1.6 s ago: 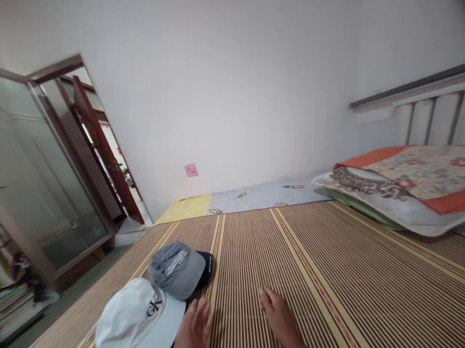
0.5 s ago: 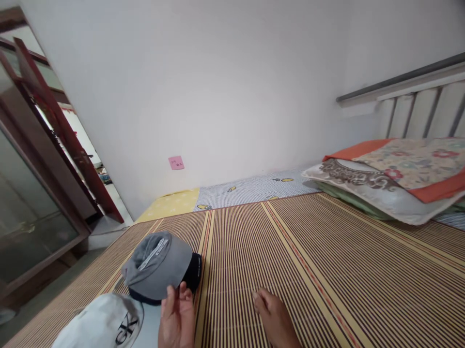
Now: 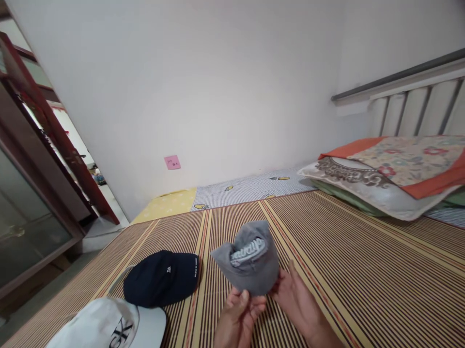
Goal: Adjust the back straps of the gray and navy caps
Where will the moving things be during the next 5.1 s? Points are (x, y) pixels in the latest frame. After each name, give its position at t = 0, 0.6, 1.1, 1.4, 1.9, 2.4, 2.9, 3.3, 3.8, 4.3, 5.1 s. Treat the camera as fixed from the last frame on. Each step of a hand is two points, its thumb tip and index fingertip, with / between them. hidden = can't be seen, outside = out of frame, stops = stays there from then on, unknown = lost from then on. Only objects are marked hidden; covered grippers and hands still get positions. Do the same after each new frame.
gray baseball cap: (248, 258) (283, 313) (254, 280) (258, 286) (268, 306) (273, 320) (270, 336) (283, 336) (281, 332) (275, 332) (268, 340)
left hand: (250, 290)/(248, 287) (237, 294)/(253, 292) (234, 291)/(228, 275) (239, 298)/(239, 294) (249, 299)/(251, 290) (247, 303)/(250, 307) (261, 315)/(261, 337) (283, 340)/outside (251, 295)/(254, 305) (247, 295)/(250, 299) (243, 298)/(241, 299)
right hand: (289, 259)/(266, 265) (299, 289)/(282, 277) (286, 288)/(277, 274) (289, 293)/(271, 280) (281, 296)/(274, 278) (289, 289)/(280, 280) (282, 333)/(262, 313) (275, 298)/(269, 277) (281, 272)/(275, 279) (262, 274)/(262, 283) (250, 288)/(253, 296)

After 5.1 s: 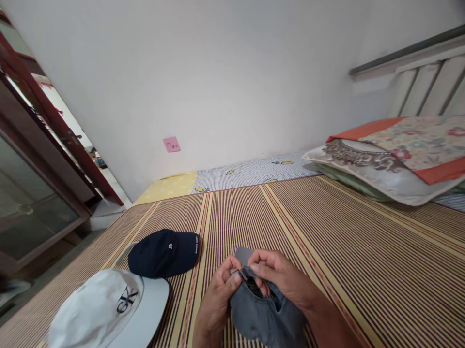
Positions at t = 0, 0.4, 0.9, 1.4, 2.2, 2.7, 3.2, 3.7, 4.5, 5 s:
gray baseball cap: (264, 309) (261, 312) (261, 313) (261, 315) (263, 314) (268, 307) (269, 310) (269, 317) (271, 315) (273, 314)
left hand: (241, 273)/(239, 274) (238, 273)/(237, 274) (240, 271)/(238, 273) (245, 269)/(245, 275) (246, 269)/(244, 274) (244, 273)/(244, 274) (248, 280)/(250, 286) (250, 276)/(255, 276) (257, 276)/(258, 288) (259, 277)/(264, 287)
right hand: (248, 265)/(251, 272) (244, 268)/(250, 276) (242, 272)/(248, 276) (245, 265)/(244, 270) (250, 258)/(245, 264) (265, 273)/(266, 279) (260, 269)/(265, 277) (251, 280)/(246, 275) (253, 254)/(255, 265) (252, 265)/(246, 268)

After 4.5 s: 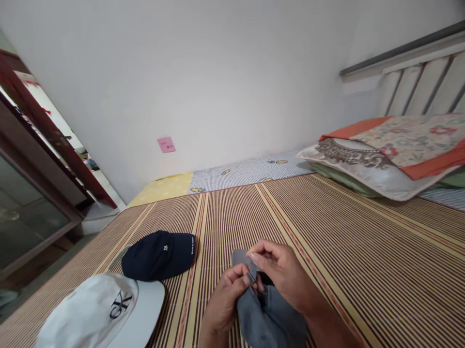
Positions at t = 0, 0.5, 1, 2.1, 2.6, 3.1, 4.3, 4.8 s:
gray baseball cap: (267, 312) (269, 312) (268, 309) (269, 308) (269, 309) (269, 309) (257, 319) (267, 305)
left hand: (252, 275)/(253, 286) (255, 276)/(260, 285) (254, 276)/(251, 271) (252, 275)/(249, 278) (254, 276)/(249, 279) (253, 274)/(249, 278) (252, 275)/(249, 268) (247, 270)/(248, 273)
right hand: (248, 252)/(250, 263) (248, 264)/(242, 267) (253, 257)/(249, 265) (258, 273)/(259, 275) (256, 274)/(258, 277) (258, 275)/(251, 275) (242, 282)/(243, 291) (258, 246)/(251, 251)

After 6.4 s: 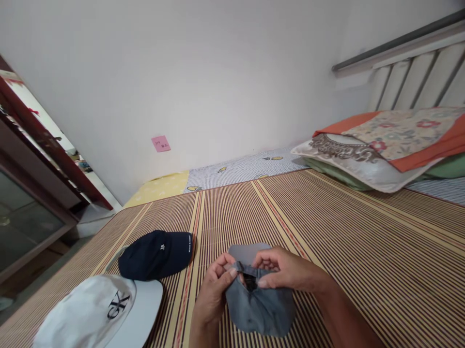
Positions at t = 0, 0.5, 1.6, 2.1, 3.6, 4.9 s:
gray baseball cap: (259, 299) (260, 295) (265, 309) (266, 305) (265, 303) (261, 301)
left hand: (238, 269)/(235, 269) (238, 275)/(236, 276) (244, 276)/(237, 271) (245, 274)/(237, 275) (238, 274)/(232, 273) (239, 281)/(239, 283)
right hand: (259, 289)/(255, 277) (264, 266)/(266, 269) (251, 286)/(248, 277) (255, 283)/(253, 272) (260, 282)/(244, 267) (261, 279)/(258, 279)

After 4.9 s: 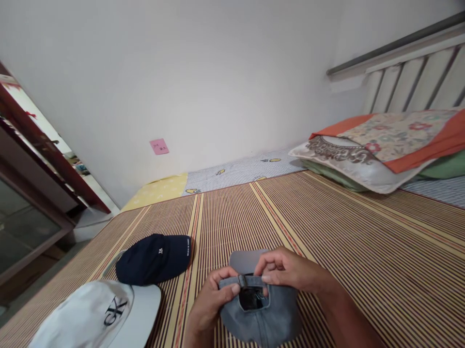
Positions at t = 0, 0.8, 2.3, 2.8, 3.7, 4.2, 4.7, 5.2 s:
left hand: (238, 285)/(238, 287) (236, 284)/(235, 276) (240, 276)/(233, 281) (240, 277)/(236, 274) (236, 274)/(233, 277) (238, 275)/(234, 278) (241, 272)/(241, 275) (237, 273)/(238, 266)
right hand: (260, 282)/(257, 282) (256, 273)/(250, 265) (250, 284)/(242, 280) (249, 284)/(239, 280) (249, 283)/(243, 275) (250, 283)/(242, 276) (249, 279)/(239, 276) (247, 270)/(246, 270)

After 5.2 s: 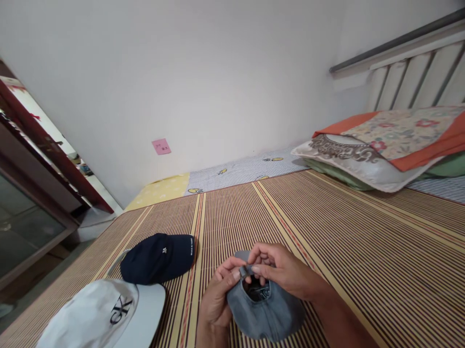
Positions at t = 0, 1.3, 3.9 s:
gray baseball cap: (264, 301) (262, 294) (269, 276)
left hand: (241, 272)/(243, 265) (230, 275)/(236, 289) unknown
right hand: (252, 269)/(251, 269) (271, 257)/(275, 266) unknown

